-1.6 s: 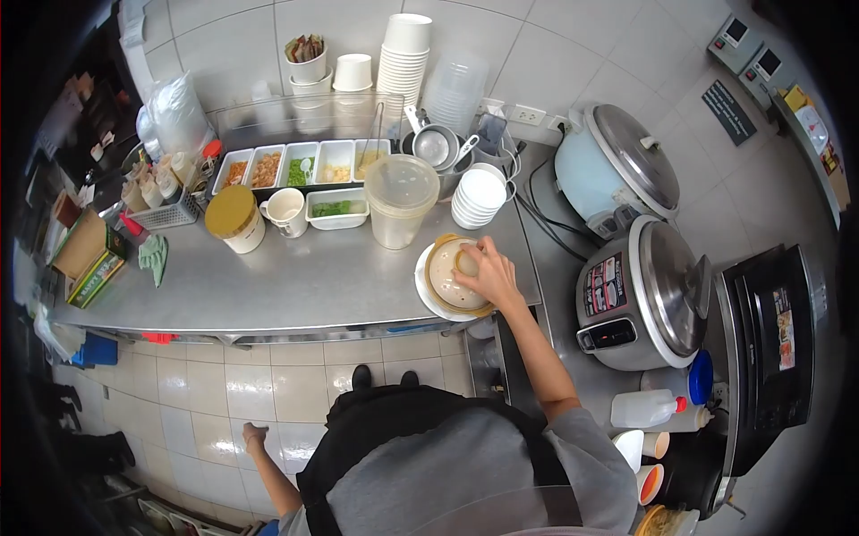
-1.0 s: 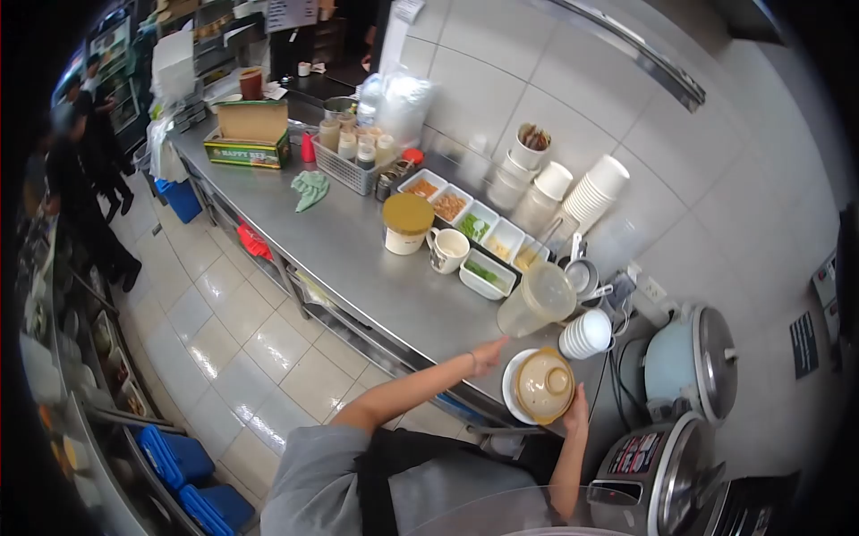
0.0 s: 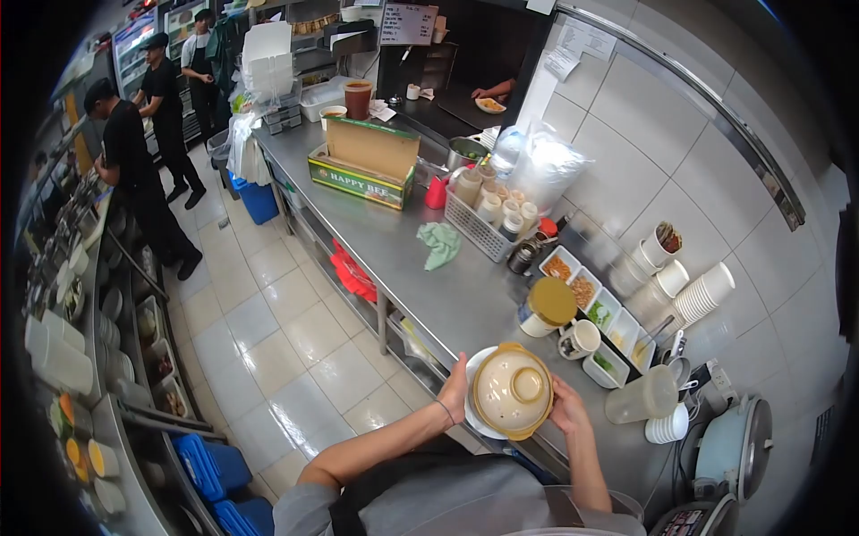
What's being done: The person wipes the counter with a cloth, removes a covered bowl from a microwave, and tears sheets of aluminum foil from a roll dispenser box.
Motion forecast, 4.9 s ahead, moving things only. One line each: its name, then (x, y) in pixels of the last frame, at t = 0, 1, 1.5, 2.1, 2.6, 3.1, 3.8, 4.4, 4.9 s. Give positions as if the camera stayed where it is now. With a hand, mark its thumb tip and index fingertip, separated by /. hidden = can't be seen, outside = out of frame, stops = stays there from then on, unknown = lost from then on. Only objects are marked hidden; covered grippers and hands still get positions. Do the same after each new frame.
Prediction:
lidded tan clay pot on white plate: (510, 391) (416, 116) (410, 95) (427, 119) (439, 117) stops
green cloth: (439, 243) (439, 243) (439, 243) (439, 243) (439, 243) (439, 243) (408, 241) (407, 217) (423, 210)
left hand: (466, 351)/(489, 360) (377, 81)/(390, 101) (389, 66)/(398, 83) (412, 84)/(417, 106) (406, 84)/(412, 100) (363, 45)/(378, 59) (410, 203)/(405, 206) (383, 189)/(385, 191) (327, 123)/(330, 131)
right hand: (554, 377)/(546, 370) (451, 109)/(447, 109) (434, 93)/(435, 94) (449, 120)/(454, 126) (461, 104)/(469, 120) (425, 86)/(424, 92) (412, 217)/(419, 215) (415, 188)/(419, 191) (411, 194)/(420, 206)

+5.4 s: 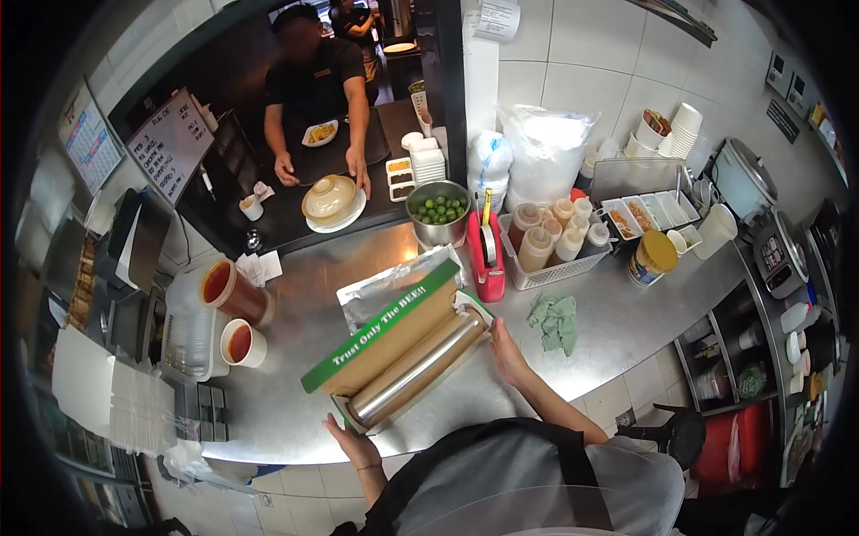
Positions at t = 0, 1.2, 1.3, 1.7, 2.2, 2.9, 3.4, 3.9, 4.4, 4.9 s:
green cloth: (554, 320) (533, 376) (540, 356) (524, 303) stops
left hand: (319, 420)/(330, 408) (500, 398)/(512, 376) (497, 401)/(509, 372) (484, 406)/(488, 396) (492, 421)/(495, 419) (503, 409)/(508, 381) (502, 402)/(509, 365) (427, 397)/(419, 395) (406, 409)/(395, 396) (392, 419)/(386, 410)
right hand: (500, 316)/(491, 316) (542, 358)/(539, 354) (546, 342)/(542, 335) (493, 350)/(479, 345) (439, 391)/(434, 420) (452, 372)/(425, 399) (528, 323)/(467, 327) (465, 353)/(462, 313) (462, 360)/(457, 350) (472, 350)/(469, 346)

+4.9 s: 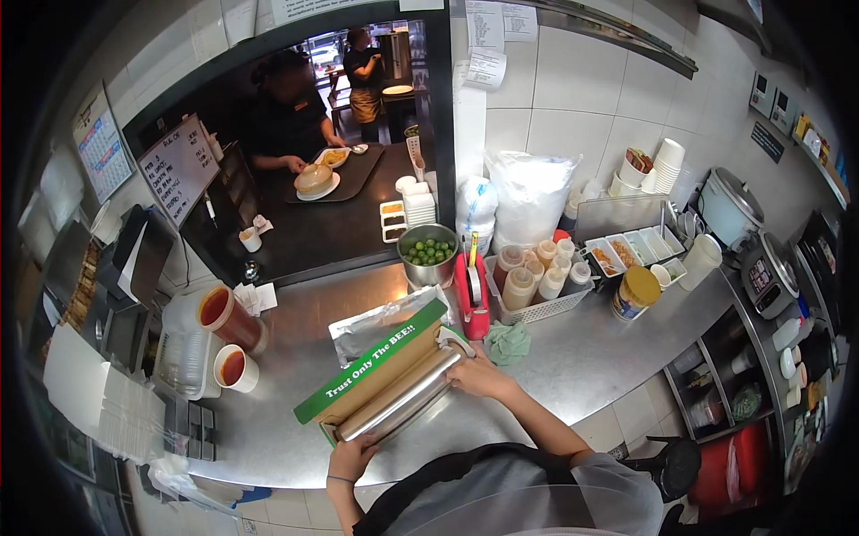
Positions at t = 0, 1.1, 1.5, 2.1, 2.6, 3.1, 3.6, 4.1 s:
left hand: (378, 446)/(373, 437) (372, 444)/(367, 438) (371, 440)/(370, 437) (368, 439)/(362, 432) (365, 443)/(359, 433) (361, 437)/(357, 426) stops
right hand: (456, 383)/(454, 380) (455, 376)/(452, 371) (453, 375)/(453, 372) (454, 367)/(452, 364) (453, 365)/(453, 366) (452, 363)/(454, 362) (450, 359)/(452, 358) (460, 355)/(459, 354)

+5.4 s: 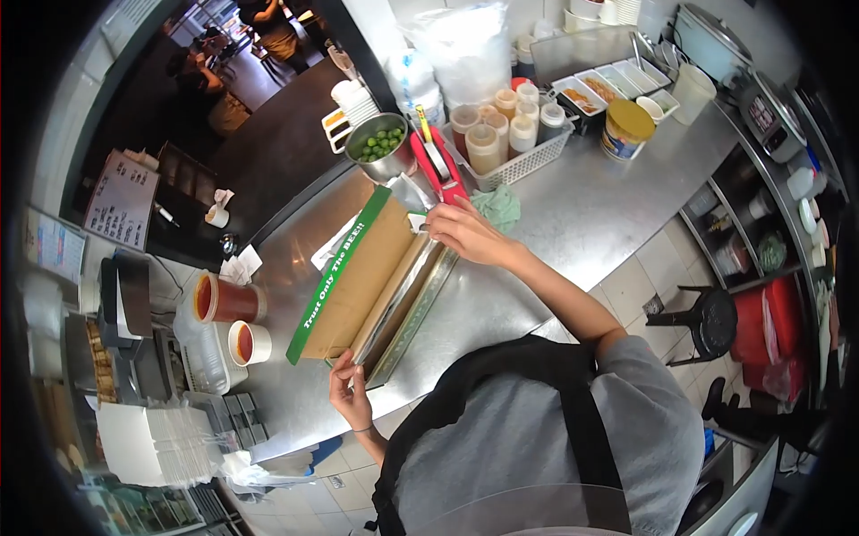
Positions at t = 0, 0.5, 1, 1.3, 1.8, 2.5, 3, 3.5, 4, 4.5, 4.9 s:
aluminum foil sheet: hidden (414, 292) (429, 316) (444, 323) (433, 324) (406, 328) (435, 339) (443, 330) (432, 346) (435, 345) (443, 339)
left hand: (360, 364)/(358, 367) (349, 370)/(347, 374) (393, 396)/(389, 401) (419, 402)/(419, 405) (397, 398)/(397, 400) (378, 396)/(378, 400) (427, 419)/(428, 409) (408, 289)/(408, 261) stops
right hand: (437, 234)/(436, 230) (443, 230)/(440, 229) (489, 257)/(484, 255) (515, 256)/(504, 251) (471, 260)/(470, 270) (454, 244)/(455, 258) (499, 278)/(492, 283) (492, 286)/(487, 285) (488, 293)/(477, 293) (488, 308)/(469, 306) (477, 311)/(477, 315)

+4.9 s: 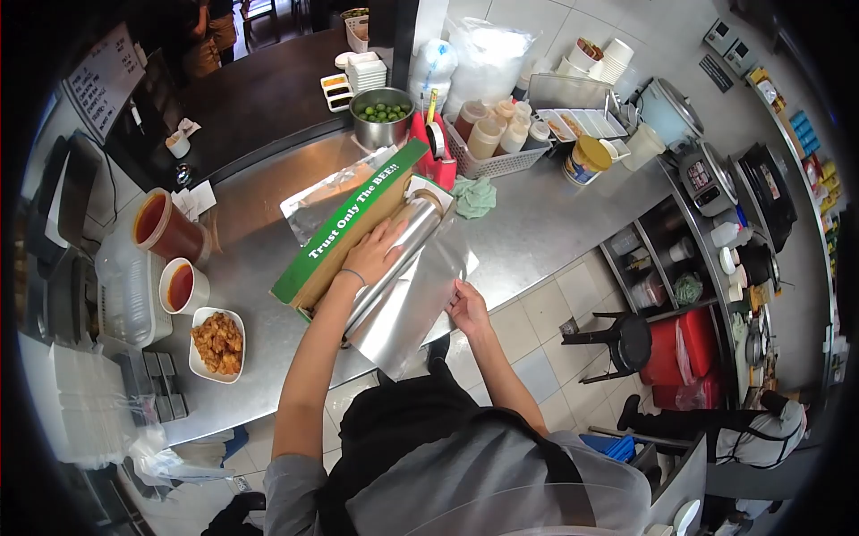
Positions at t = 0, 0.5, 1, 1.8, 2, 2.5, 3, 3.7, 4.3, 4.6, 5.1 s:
aluminum foil sheet: (419, 303) (418, 303) (415, 301) (415, 310) (415, 306) (419, 311) (416, 310) (437, 323) (474, 297) (383, 218) (312, 99)
right hand: (458, 278)/(457, 282) (441, 302)/(443, 289) (430, 314)/(441, 299) (428, 324)/(445, 308) (427, 324)/(446, 310) (430, 326)/(448, 310) (422, 341)/(451, 313) (445, 354)/(476, 322) (473, 353)/(518, 309) (459, 314)/(460, 273) (472, 243)/(472, 230)

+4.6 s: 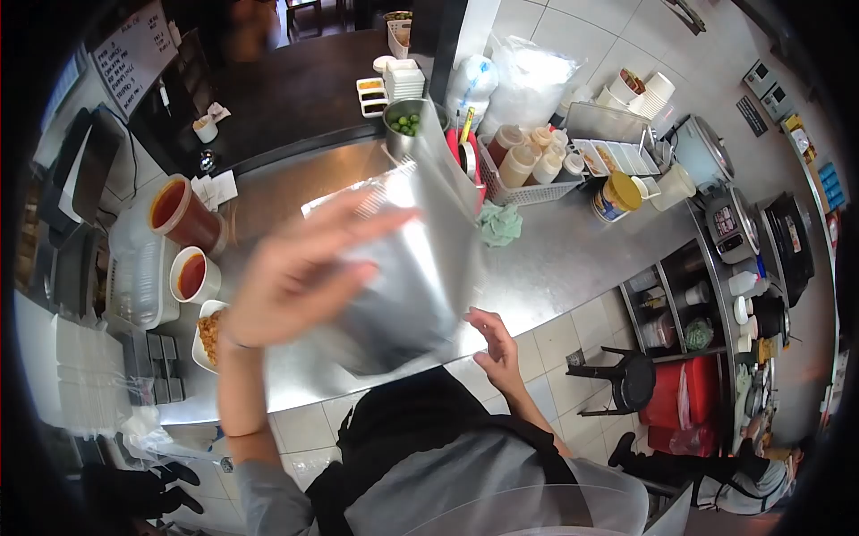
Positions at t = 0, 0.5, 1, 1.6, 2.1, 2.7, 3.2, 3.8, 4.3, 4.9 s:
green cloth: (499, 224) (499, 224) (499, 224) (499, 224) (492, 220) (502, 252) (514, 143) (370, 88) (305, 98) (428, 81)
aluminum foil sheet: (403, 261) (349, 101) (377, 194) (359, 193) stops
white bowl of fried chicken: (209, 336) (209, 336) (209, 336) (209, 336) (209, 336) (260, 301) (257, 176) (323, 83) (335, 43) (307, 95)
left hand: (366, 269)/(405, 219) (313, 95)/(342, 73) (360, 184)/(379, 173) (270, 110)/(271, 101) (183, 354)/(179, 353) (234, 320)/(245, 319) (216, 184)/(229, 190) (278, 85)/(292, 97) (290, 46)/(304, 58) (277, 104)/(287, 110)
right hand: (468, 353)/(475, 311) (492, 274)/(493, 262) (494, 277)/(494, 265) (501, 251)/(503, 238) (494, 232)/(494, 221) (506, 255)/(520, 245) (519, 119)/(511, 110) (380, 53)/(367, 54) (318, 67)/(302, 65) (441, 66)/(431, 59)

